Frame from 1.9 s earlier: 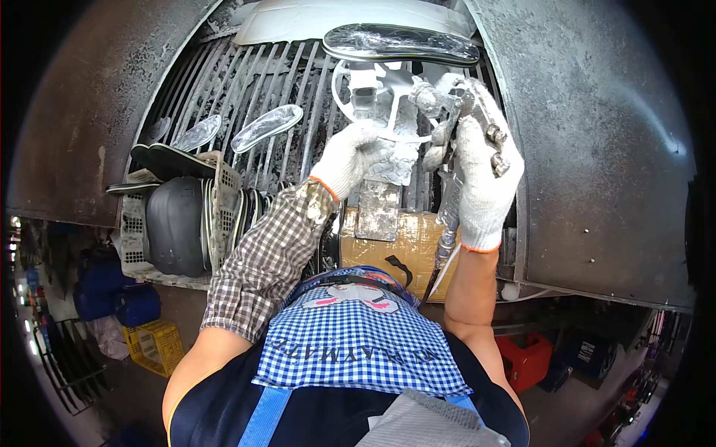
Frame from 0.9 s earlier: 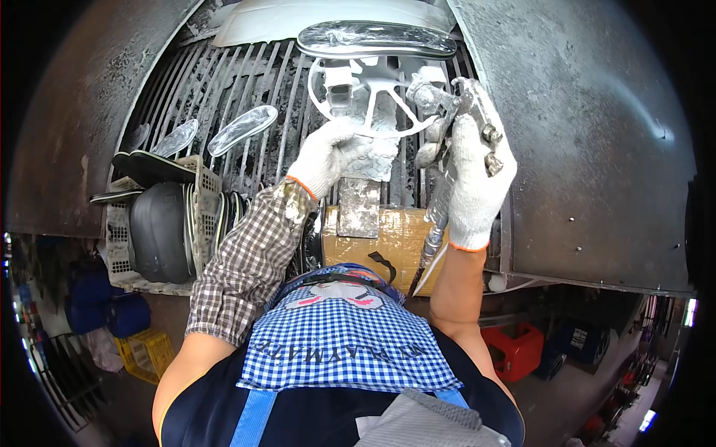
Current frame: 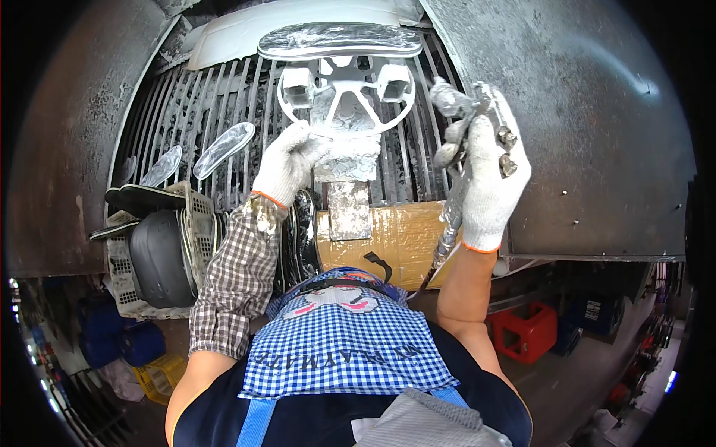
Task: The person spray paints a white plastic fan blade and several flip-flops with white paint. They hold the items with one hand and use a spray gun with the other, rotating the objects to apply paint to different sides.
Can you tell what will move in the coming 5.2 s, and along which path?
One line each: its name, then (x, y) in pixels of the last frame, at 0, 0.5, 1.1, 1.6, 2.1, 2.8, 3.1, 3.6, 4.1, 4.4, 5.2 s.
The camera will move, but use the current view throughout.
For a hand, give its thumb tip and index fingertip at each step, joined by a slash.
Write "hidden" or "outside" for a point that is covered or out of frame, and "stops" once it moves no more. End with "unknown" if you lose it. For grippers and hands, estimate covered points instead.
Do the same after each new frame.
paint spray gun: (475, 112) (501, 119) (500, 134) (485, 138) (470, 124) (435, 108) (459, 97) (481, 104) (501, 121) (516, 131) (517, 130)
film-covered strapless flip-flop sole: (339, 40) (345, 39) (347, 41) (351, 43) (350, 48) (348, 47) (349, 44) (352, 43) (358, 45) stops
left hand: (303, 130)/(311, 123) (277, 121)/(288, 117) (313, 132)/(327, 130) (284, 123)/(304, 117) (258, 106)/(277, 110) (282, 123)/(301, 125) (282, 121)/(306, 125) (256, 116)/(285, 116) (243, 103)/(265, 108) (254, 111)/(273, 115) (292, 119)/(320, 118)
right hand: (478, 119)/(483, 92) (505, 128)/(509, 103) (509, 147)/(510, 118) (494, 148)/(493, 115) (469, 133)/(469, 103) (434, 120)/(436, 92) (458, 108)/(457, 81) (486, 110)/(485, 86) (507, 126)/(509, 102) (520, 139)/(527, 113) (525, 136)/(526, 111)

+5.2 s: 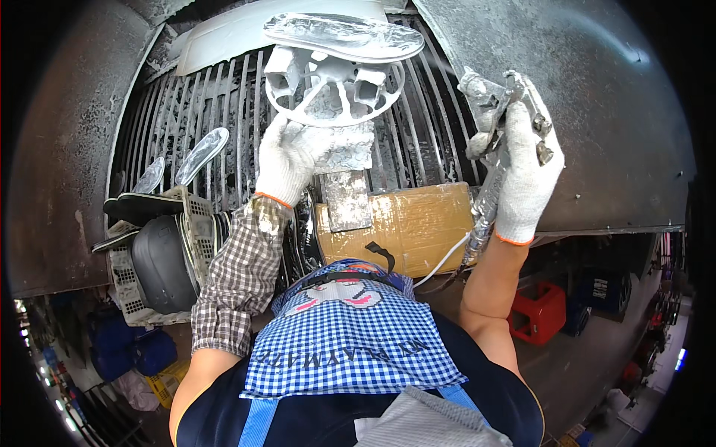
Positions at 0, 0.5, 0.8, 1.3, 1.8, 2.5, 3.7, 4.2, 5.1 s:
paint spray gun: (508, 101) (509, 117) (507, 124) (464, 105) (431, 67) (488, 73) (451, 202) (438, 204) (433, 197)
film-covered strapless flip-flop sole: (343, 37) (347, 41) (342, 42) (321, 36) (321, 37) (317, 33) (305, 34) (190, 99) (225, 156)
left hand: (280, 114)/(309, 110) (252, 113)/(281, 112) (245, 114)/(266, 113) (290, 122)/(318, 126) (276, 128)/(305, 129) (256, 115)/(296, 115) (355, 41)/(333, 29) (199, 92)/(194, 89) (263, 148)/(265, 148)
right hand: (516, 106)/(515, 81) (517, 124)/(517, 95) (515, 137)/(514, 104) (473, 122)/(464, 85) (432, 73)/(428, 50) (485, 79)/(493, 56) (449, 205)/(459, 183) (427, 215)/(441, 188) (423, 209)/(430, 195)

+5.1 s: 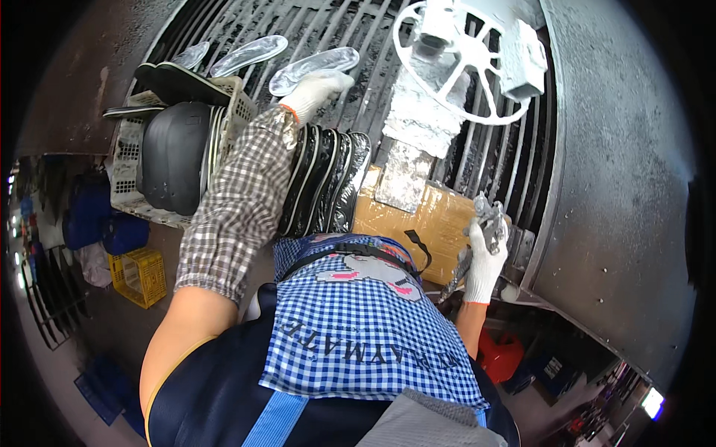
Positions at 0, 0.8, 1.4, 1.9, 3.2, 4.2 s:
paint spray gun: (488, 221) (505, 229) (503, 236) (504, 237) (500, 202) (534, 186)
film-covered flip-flop with strap: (352, 184) (389, 179) (516, 26) (504, 22) (501, 30) (509, 27)
left hand: (352, 81)/(350, 82) (394, 157)/(402, 149) outside outside (508, 24)/(523, 7) (367, 37)/(363, 30)
right hand: (475, 226)/(486, 217) (495, 231)/(511, 219) (496, 235)/(515, 224) (497, 238)/(514, 224) (487, 207)/(506, 186) (524, 195)/(536, 163)

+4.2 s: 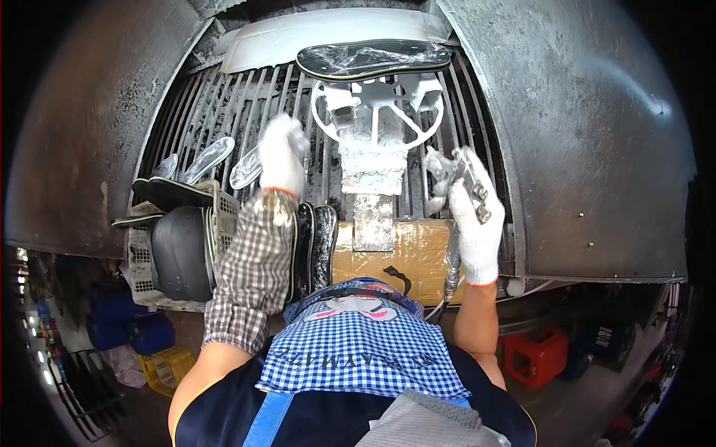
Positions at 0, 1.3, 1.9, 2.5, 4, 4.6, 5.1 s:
paint spray gun: (461, 177) (476, 123) (488, 128) (531, 146) (491, 158) (506, 140) (470, 123)
film-covered flip-flop with strap: (374, 59) (376, 59) (383, 62) (390, 61) (389, 70) (392, 71) (395, 65)
left hand: (292, 119)/(290, 113) (364, 144)/(376, 139) (358, 141)/(374, 142) (327, 134)/(340, 135) (294, 121)/(325, 124) (281, 111)/(308, 113) (310, 124)/(342, 129)
right hand: (452, 189)/(456, 157) (473, 138)/(477, 105) (489, 142)/(495, 111) (533, 154)/(541, 131) (491, 170)/(491, 135) (504, 149)/(512, 124) (464, 137)/(468, 110)

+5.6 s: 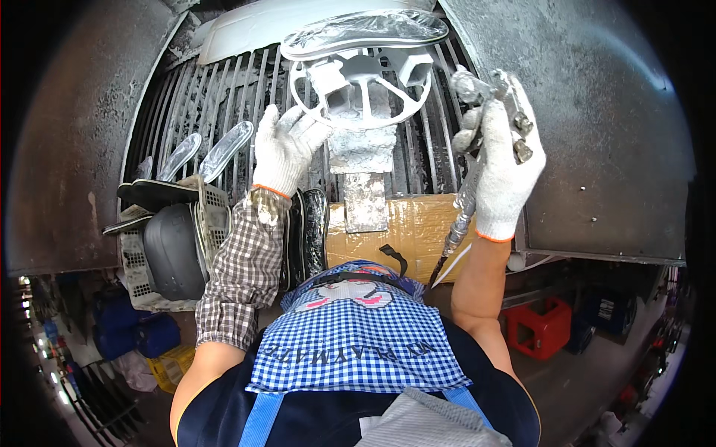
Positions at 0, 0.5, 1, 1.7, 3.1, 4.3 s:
paint spray gun: (496, 96) (478, 100) (526, 130) (535, 122) (465, 116) (433, 104)
film-covered flip-flop with strap: (365, 34) (366, 35) (369, 38) (366, 36) (352, 43) (348, 39)
left hand: (272, 105)/(308, 105) (265, 104)/(296, 106) (253, 100)/(283, 100) (299, 109)/(331, 108) (264, 111)/(291, 113) (255, 104)/(286, 102)
right hand: (492, 109)/(500, 81) (475, 111)/(482, 81) (525, 134)/(534, 107) (540, 131)/(544, 103) (466, 131)/(463, 97) (433, 121)/(435, 85)

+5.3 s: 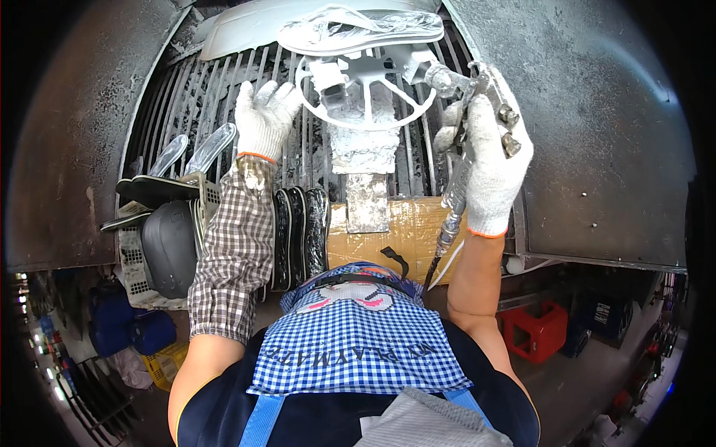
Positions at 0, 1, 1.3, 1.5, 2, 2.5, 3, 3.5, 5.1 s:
paint spray gun: (479, 92) (526, 158) (515, 172) (513, 184) (500, 194) (495, 194) (490, 193) (491, 197) (502, 203)
film-covered flip-flop with strap: (360, 31) (356, 13) (356, 13) (354, 17) (289, 31) (244, 132) (248, 134) stops
black film-covered flip-flop: (317, 231) (317, 231) (317, 231) (317, 231) (317, 231) (317, 231) (317, 231) (315, 233) (357, 4)
left hand: (245, 84)/(276, 83) (289, 95)/(283, 89) (344, 31)/(351, 38) (373, 35)/(363, 27) (274, 26)/(276, 19) (239, 131)/(242, 127) (243, 140)/(266, 148) (321, 194)/(316, 169) outside
right hand: (477, 102)/(481, 72) (522, 158)/(531, 144) (513, 178)/(522, 161) (509, 186)/(517, 169) (499, 196)/(505, 179) (494, 194)/(502, 179) (493, 191)/(500, 175) (489, 199)/(496, 182) (502, 204)/(512, 187)

